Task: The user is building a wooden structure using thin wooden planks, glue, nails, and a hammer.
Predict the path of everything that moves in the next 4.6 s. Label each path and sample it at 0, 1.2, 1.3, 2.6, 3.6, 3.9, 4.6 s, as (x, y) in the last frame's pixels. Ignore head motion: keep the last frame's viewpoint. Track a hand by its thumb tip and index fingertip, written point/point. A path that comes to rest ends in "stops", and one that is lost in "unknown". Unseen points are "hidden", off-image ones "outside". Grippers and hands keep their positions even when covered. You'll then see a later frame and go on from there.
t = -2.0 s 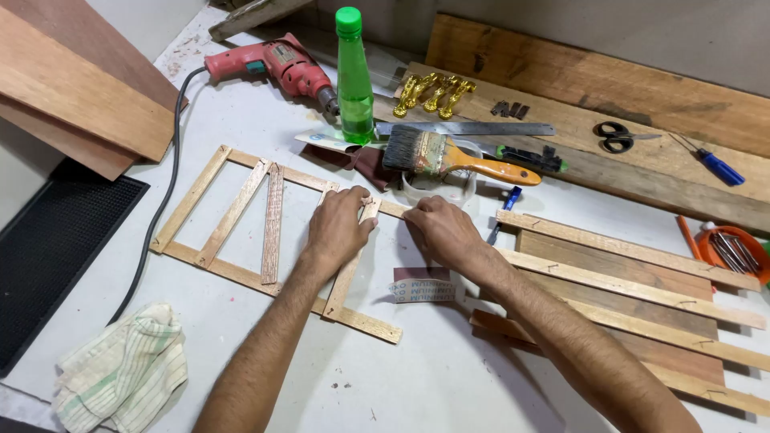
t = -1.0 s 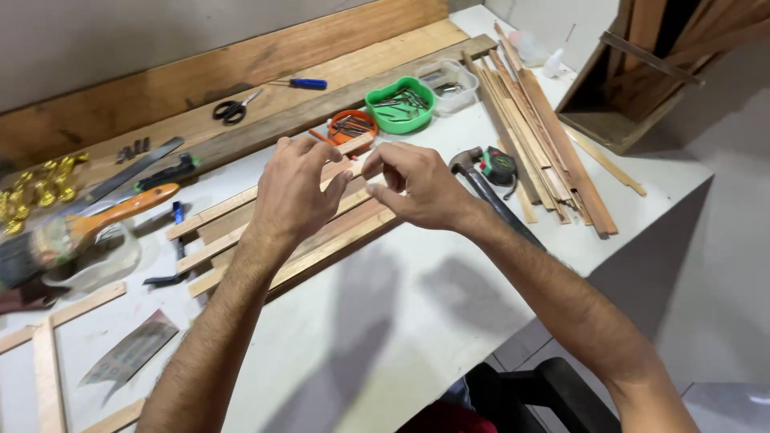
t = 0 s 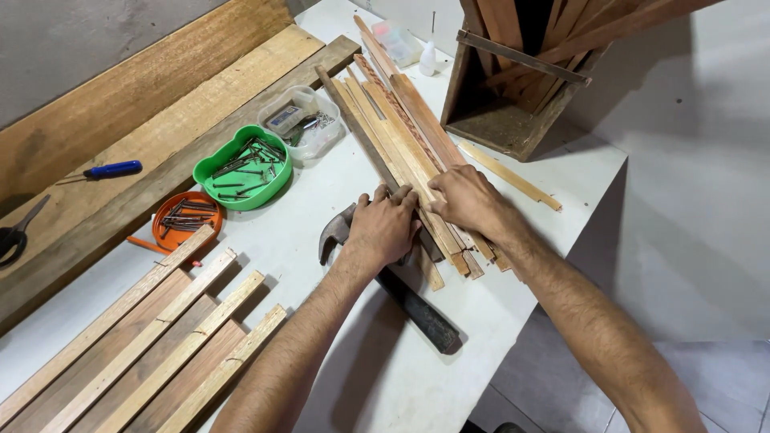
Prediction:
short wooden strip: hidden (117, 291) (58, 335) (160, 380) (168, 376) (198, 346) (238, 295)
left hand: (418, 226)/(411, 191) (50, 293)/(92, 256) outside/(31, 300) (184, 416)/(132, 353) (180, 424)/(127, 354) (182, 419)/(123, 356) (230, 369)/(178, 306)
right hand: (434, 206)/(434, 186) (234, 328)/(220, 320) (186, 361)/(172, 356) (165, 399)/(151, 353) (152, 403)/(167, 354) (186, 347)/(189, 336) (228, 282)/(237, 285)

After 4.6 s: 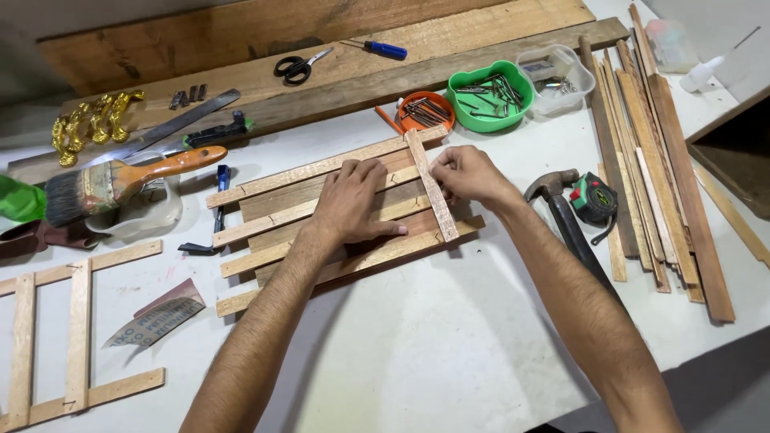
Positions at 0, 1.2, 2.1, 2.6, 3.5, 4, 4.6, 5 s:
short wooden strip: (432, 185) (427, 187) (311, 217) (292, 224) (297, 223) (297, 225) (301, 230) (303, 232)
left hand: (405, 238)/(383, 169) (405, 236)/(381, 171) (283, 273)/(251, 187) (285, 302)/(253, 212) (288, 300)/(258, 210) (289, 302)/(257, 212) (295, 307)/(262, 216) (294, 308)/(264, 221)
right hand: (433, 170)/(435, 177) (415, 191)/(437, 188) (306, 215)/(308, 207) (288, 222)/(298, 210) (295, 220)/(306, 216) (295, 221)/(305, 217) (298, 226)/(308, 223) (302, 221)/(314, 225)

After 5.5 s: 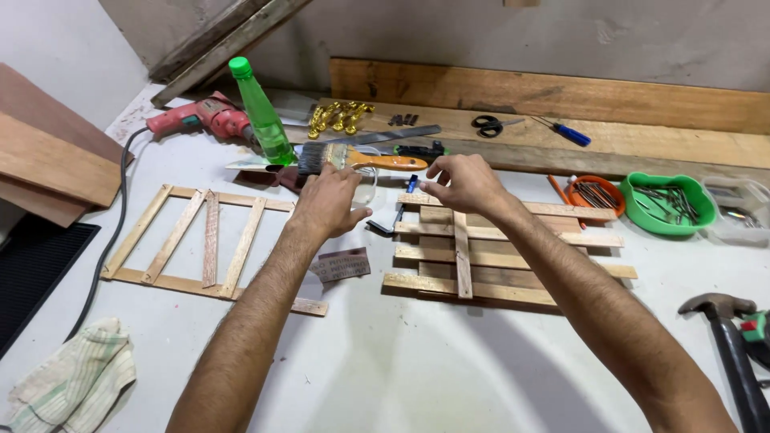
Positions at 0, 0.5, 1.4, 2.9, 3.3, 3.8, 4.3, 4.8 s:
paintbrush with orange handle: (356, 159) (349, 165) (509, 172) (502, 176) stops
left hand: (368, 215)/(356, 178) (327, 184)/(332, 153) (481, 196)/(495, 152) (336, 182)/(331, 173) (349, 185)/(343, 177) (370, 167)/(366, 160) (524, 186)/(524, 180) (676, 271)/(676, 269)
right hand: (423, 186)/(433, 177) (399, 174)/(391, 163) (561, 186)/(560, 166) (366, 179)/(366, 166) (364, 177)/(364, 169) (402, 173)/(405, 165) (554, 210)/(557, 197) (721, 325)/(722, 313)

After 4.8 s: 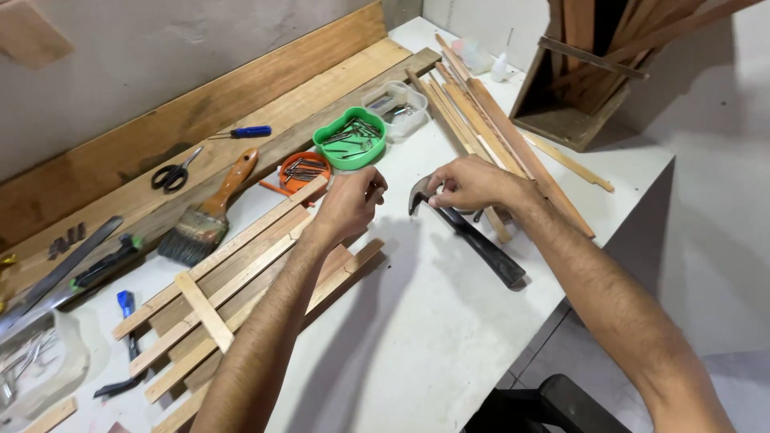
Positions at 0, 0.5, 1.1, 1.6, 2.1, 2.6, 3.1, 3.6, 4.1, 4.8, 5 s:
claw hammer with black handle: (463, 229) (467, 227) (387, 186) (235, 255) (207, 266) (247, 254) (256, 255) (220, 261) (220, 265) (223, 275) (233, 279)
left hand: (380, 191)/(380, 189) (401, 191)/(397, 187) (302, 199)/(298, 188) (155, 261)/(154, 253) (154, 293)/(151, 290) (181, 284)/(179, 282) (183, 286)/(179, 283) (188, 288)/(165, 276) (185, 290)/(162, 283) stops
right hand: (433, 203)/(432, 191) (453, 227)/(464, 209) (364, 190)/(375, 180) (203, 252)/(231, 258) (182, 267)/(216, 273) (220, 242)/(240, 261) (230, 246)/(250, 261) (194, 269)/(222, 264) (189, 269)/(218, 268) (191, 278)/(223, 274) (202, 284)/(236, 282)

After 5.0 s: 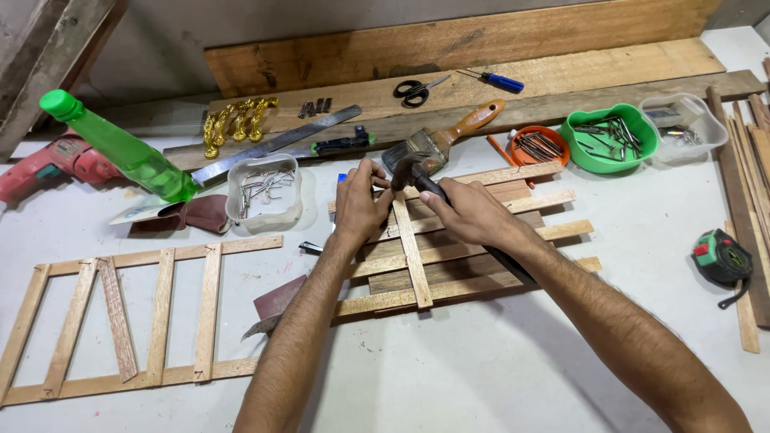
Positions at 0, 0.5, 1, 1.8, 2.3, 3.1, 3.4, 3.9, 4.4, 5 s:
claw hammer with black handle: (451, 207) (534, 216) (625, 270) (511, 255) (541, 270) stops
long dark wooden strip: (738, 202) (738, 202) (738, 202) (738, 202) (738, 202) (733, 184) (736, 176) (738, 178) (750, 198) (767, 200)
left hand: (392, 190)/(381, 177) (401, 190)/(398, 175) (570, 222)/(561, 197) (471, 257)/(451, 224) (535, 233)/(518, 202) (714, 265)/(723, 226) (693, 268)/(731, 235) (698, 266)/(737, 238) (663, 255)/(695, 217) (595, 233)/(605, 187)
right hand: (424, 195)/(443, 209) (507, 208)/(521, 222) (602, 263)/(600, 217) (529, 280)/(540, 260) (568, 262)/(578, 251) (746, 296)/outside (762, 305)/(769, 260) (742, 289)/(769, 266) (767, 276)/outside (647, 216)/(665, 211)

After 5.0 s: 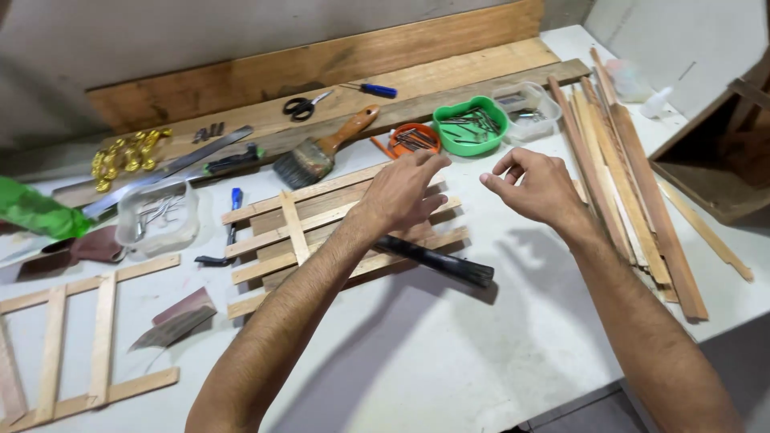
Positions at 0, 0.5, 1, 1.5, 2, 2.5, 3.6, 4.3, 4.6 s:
claw hammer with black handle: (415, 251) (410, 249) (367, 217) (360, 221) (303, 206) (280, 224) (268, 204) (256, 208) (269, 201)
left hand: (443, 201)/(444, 162) (316, 225)/(306, 193) (272, 239)/(264, 224) (310, 250)/(304, 248) (308, 250)/(304, 250) (298, 229)/(270, 198) (318, 289)/(296, 230) (322, 290)/(292, 238) (318, 289)/(296, 240)
right hand: (483, 181)/(500, 176) (390, 252)/(388, 228) (355, 214)/(359, 193) (340, 214)/(354, 213) (316, 207)/(323, 205) (296, 217)/(284, 190) (263, 179)/(277, 203) (241, 187)/(266, 212) (253, 180)/(289, 194)

